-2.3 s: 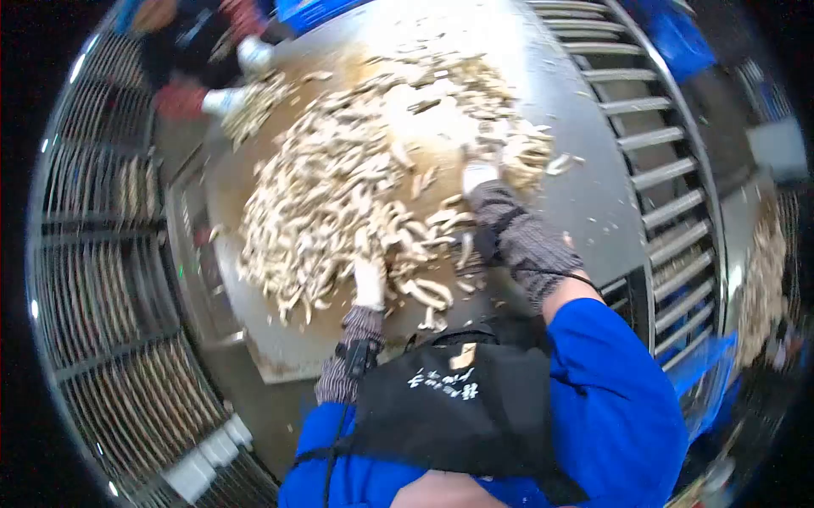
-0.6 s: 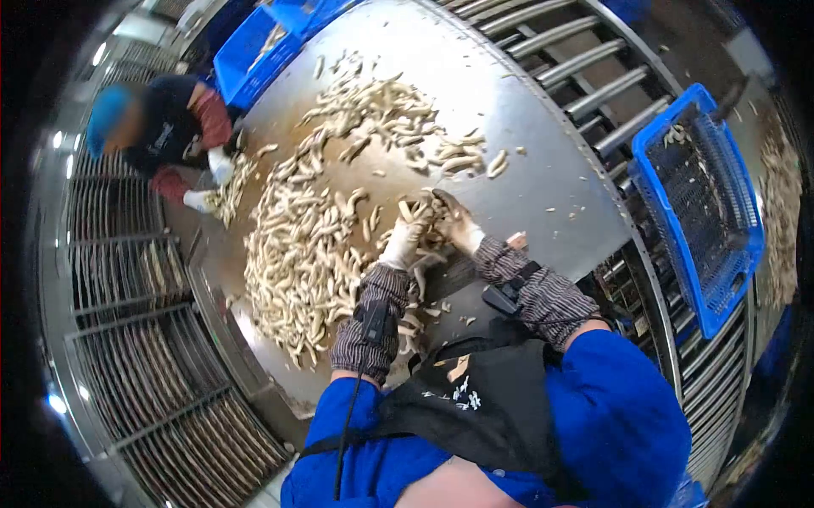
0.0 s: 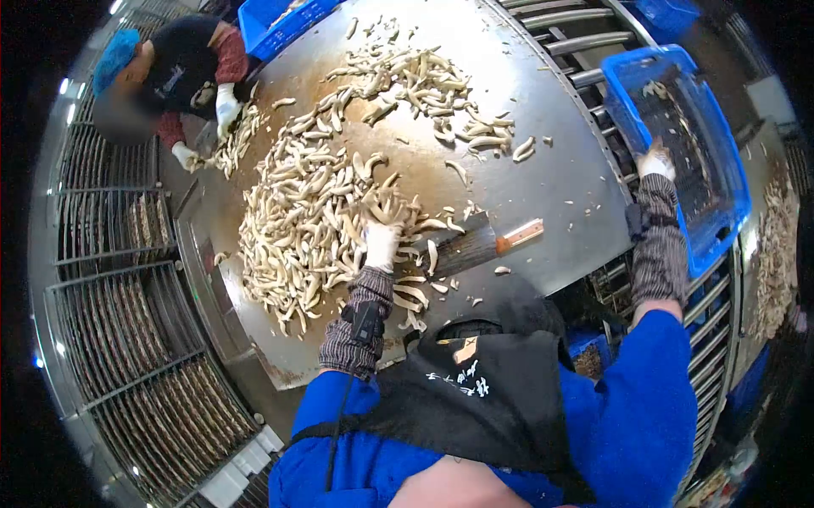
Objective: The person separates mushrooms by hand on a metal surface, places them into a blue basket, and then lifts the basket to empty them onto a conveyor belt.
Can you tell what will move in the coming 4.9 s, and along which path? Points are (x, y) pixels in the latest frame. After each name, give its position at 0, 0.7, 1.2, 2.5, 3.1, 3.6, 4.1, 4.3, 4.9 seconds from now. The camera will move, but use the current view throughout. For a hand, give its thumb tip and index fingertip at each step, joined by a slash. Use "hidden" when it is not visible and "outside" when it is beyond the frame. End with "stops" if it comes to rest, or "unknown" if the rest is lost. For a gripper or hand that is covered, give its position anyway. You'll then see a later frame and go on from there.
blue plastic basket with scraps: (677, 152) (617, 401) (578, 432) (613, 395) (616, 384) (628, 370) (669, 350) (669, 350) hidden
handful of pale mushrooms: (389, 208) (404, 195) (385, 194) (483, 251) (477, 262) (455, 257) (444, 249) (437, 242) (425, 262)
left hand: (401, 218)/(388, 208) (409, 213)/(395, 188) (401, 204)/(381, 188) (485, 265)/(475, 228) (478, 269)/(471, 238) (458, 267)/(442, 237) (428, 256)/(451, 237) (436, 254)/(426, 231) (416, 274)/(425, 261)
right hand: (640, 153)/(659, 138) outside/(612, 507) (562, 462)/(570, 458) (595, 423)/(597, 422) (599, 423)/(607, 416) (604, 410)/(612, 403) (580, 356)/(583, 357) (544, 361)/(548, 356) (442, 256)/(440, 247)

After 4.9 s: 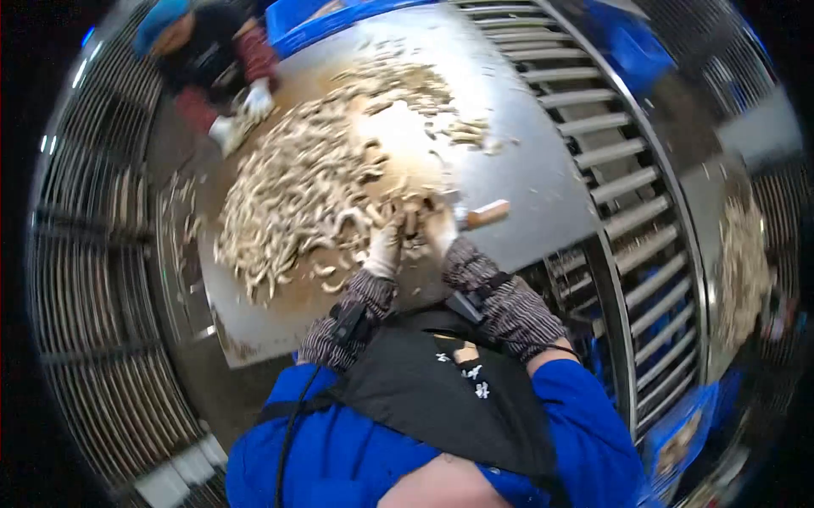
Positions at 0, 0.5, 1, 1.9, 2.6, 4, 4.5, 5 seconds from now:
blue plastic basket: (680, 439) (680, 439) (680, 439) (680, 439) (680, 439) (552, 73) (504, 23) (402, 98)
handful of pale mushrooms: (407, 211) (362, 194) (352, 194) hidden hidden hidden hidden hidden
large clump of brown-capped mushrooms: (679, 443) (679, 443) (679, 443) (679, 443) (679, 443) (558, 86) (491, 60) (454, 97)
left hand: (399, 217)/(407, 210) (361, 207)/(360, 194) (345, 188)/(345, 183) (332, 248)/(334, 247) (345, 221)/(349, 213) (331, 217)/(334, 213) (318, 233)/(306, 223) (306, 238)/(309, 235)
right hand: (423, 205)/(421, 202) (373, 192)/(376, 188) (374, 195)/(375, 191) (356, 173)/(353, 171) (497, 168)/(505, 145) (616, 121)/(616, 129) (536, 132)/(540, 118) (466, 164)/(458, 151)

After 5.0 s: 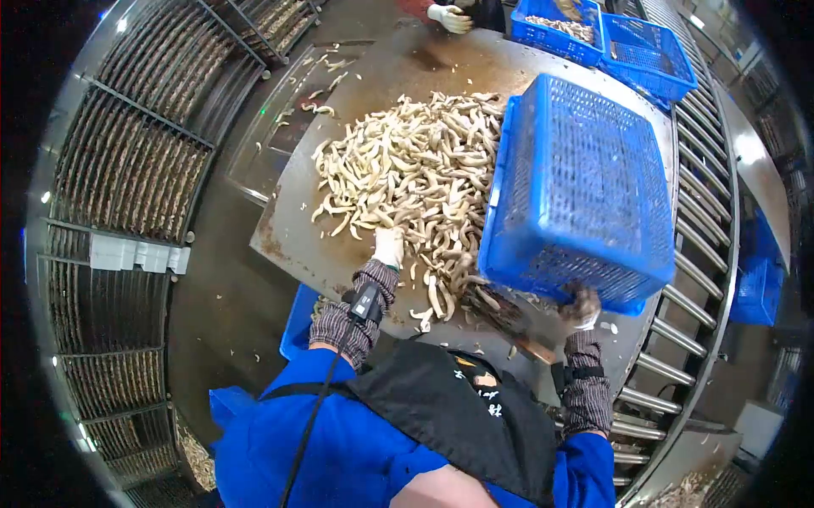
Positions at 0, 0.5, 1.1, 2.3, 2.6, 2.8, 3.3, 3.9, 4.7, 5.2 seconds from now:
blue plastic basket: (580, 193) (739, 249) outside hidden hidden hidden hidden hidden hidden hidden
large clump of brown-capped mushrooms: (614, 226) (566, 221) stops
left hand: (403, 225)/(407, 224) (423, 207)/(415, 194) (492, 222)/(493, 191) (458, 278)/(469, 256) (445, 286)/(451, 269) (432, 319)/(445, 309) (429, 201)/(435, 184) (484, 214)/(487, 187) (413, 203)/(420, 197) (399, 193)/(399, 186)
right hand: (571, 294)/(577, 280) (722, 414)/(726, 418) outside (495, 424)/(493, 413) (503, 414)/(505, 405) (511, 392)/(511, 391) (491, 264)/(526, 264) (522, 270)/(526, 268) (461, 215)/(460, 201) (418, 198)/(429, 197)

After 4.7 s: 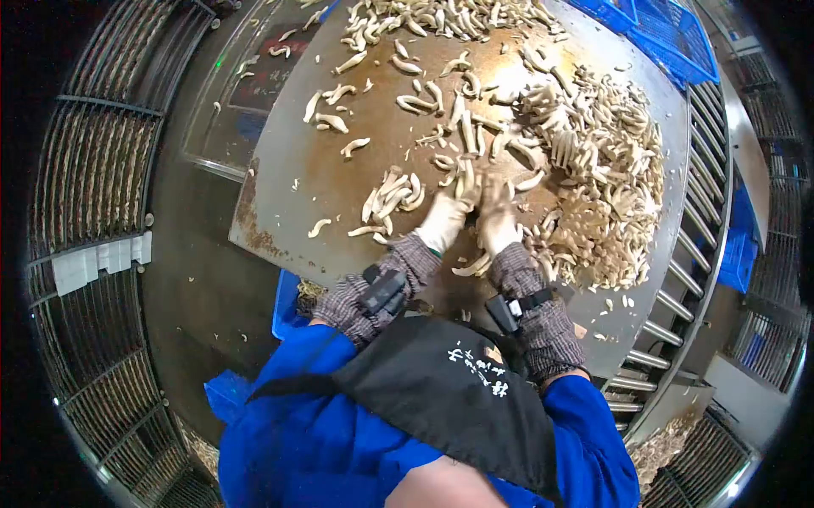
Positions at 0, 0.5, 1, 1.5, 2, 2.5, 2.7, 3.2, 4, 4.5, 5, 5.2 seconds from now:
cluster of long-stemmed mushrooms: hidden hidden (534, 103) (524, 135) (515, 207) (519, 189) (458, 197) (451, 189) (458, 176) (450, 177) (458, 178) (454, 171)
left hand: (465, 188)/(469, 176) (437, 169)/(436, 159) (450, 156)/(441, 133) (455, 98)/(452, 93) (393, 121)/(391, 110) (331, 259)/(313, 239) (472, 234)/(459, 188) (448, 185)/(453, 176) (460, 179)/(453, 164) (454, 182)/(463, 172) (467, 187)/(469, 174) (461, 180)/(462, 166)
right hand: (514, 199)/(510, 180) (468, 179)/(472, 173) (492, 162)/(500, 148) (527, 122)/(536, 104) (517, 215)/(542, 186) (526, 199)/(535, 186) (481, 215)/(489, 194) (478, 213)/(483, 204) (473, 200)/(487, 180) (470, 201)/(477, 186) (481, 195)/(486, 188) (485, 194)/(490, 185)

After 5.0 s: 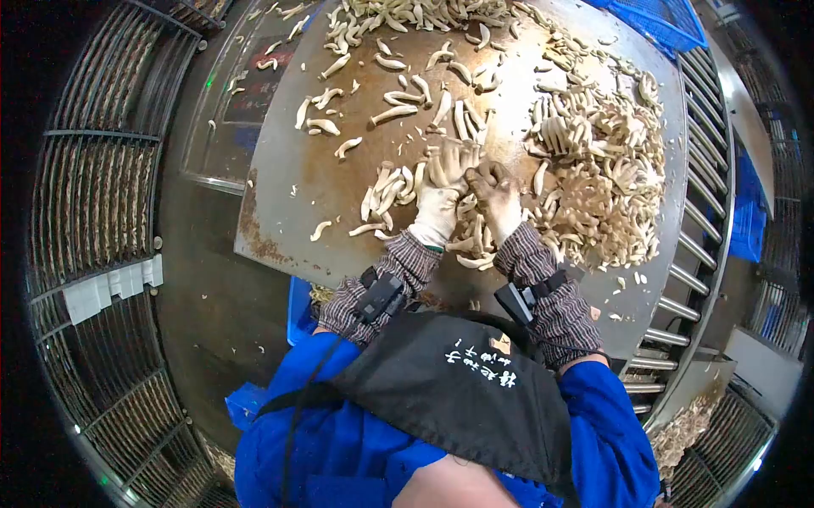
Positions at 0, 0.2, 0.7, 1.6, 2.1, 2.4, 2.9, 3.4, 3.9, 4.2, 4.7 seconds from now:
cluster of long-stemmed mushrooms: (450, 165) (446, 159) (447, 162) (444, 156) (463, 168) (465, 173) (450, 177) hidden hidden hidden hidden
left hand: (459, 173)/(460, 159) (453, 167)/(453, 153) (457, 178)/(454, 161) (457, 174)/(452, 159) (457, 196)/(463, 155) (466, 187)/(461, 162) (443, 156)/(432, 150) (446, 167)/(438, 152) (404, 145)/(407, 146) (408, 153)/(410, 141) (495, 266)/(499, 261)
right hand: (475, 180)/(480, 173) (479, 178)/(484, 169) (470, 183)/(473, 173) (480, 180)/(486, 164) (468, 186)/(472, 167) (473, 196)/(482, 169) (504, 151)/(496, 148) (458, 181)/(459, 176) (493, 207)/(485, 190) (492, 175)/(490, 158) (544, 126)/(548, 111)

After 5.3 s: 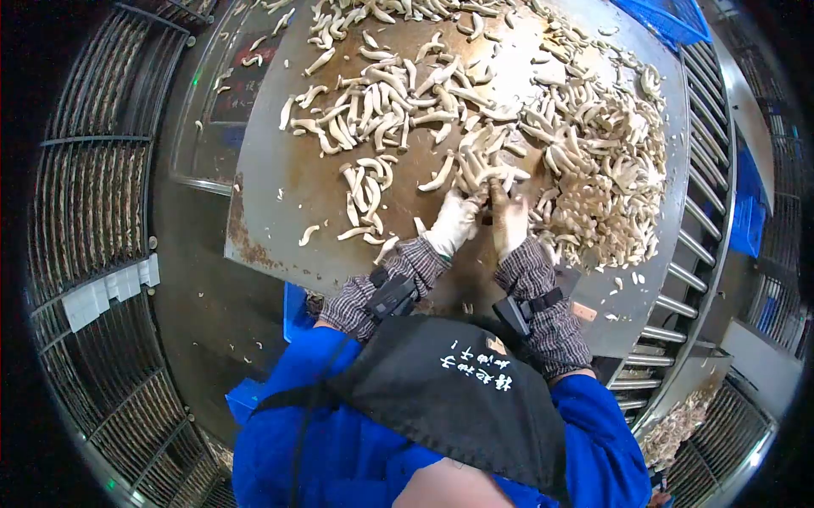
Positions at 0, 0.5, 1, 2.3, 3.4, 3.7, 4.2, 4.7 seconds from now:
left hand: (486, 191)/(482, 181) (462, 202)/(465, 202) (420, 172)/(428, 177) (490, 219)/(480, 172) (409, 187)/(420, 189) (404, 203)/(398, 185) (402, 219)/(404, 201) (405, 231)/(399, 210)
right hand: (491, 186)/(490, 177) (484, 192)/(479, 191) (457, 179)/(467, 160) (494, 200)/(491, 179) (458, 200)/(454, 175) (480, 158)/(501, 152) (434, 167)/(435, 144) (381, 240)/(391, 208)

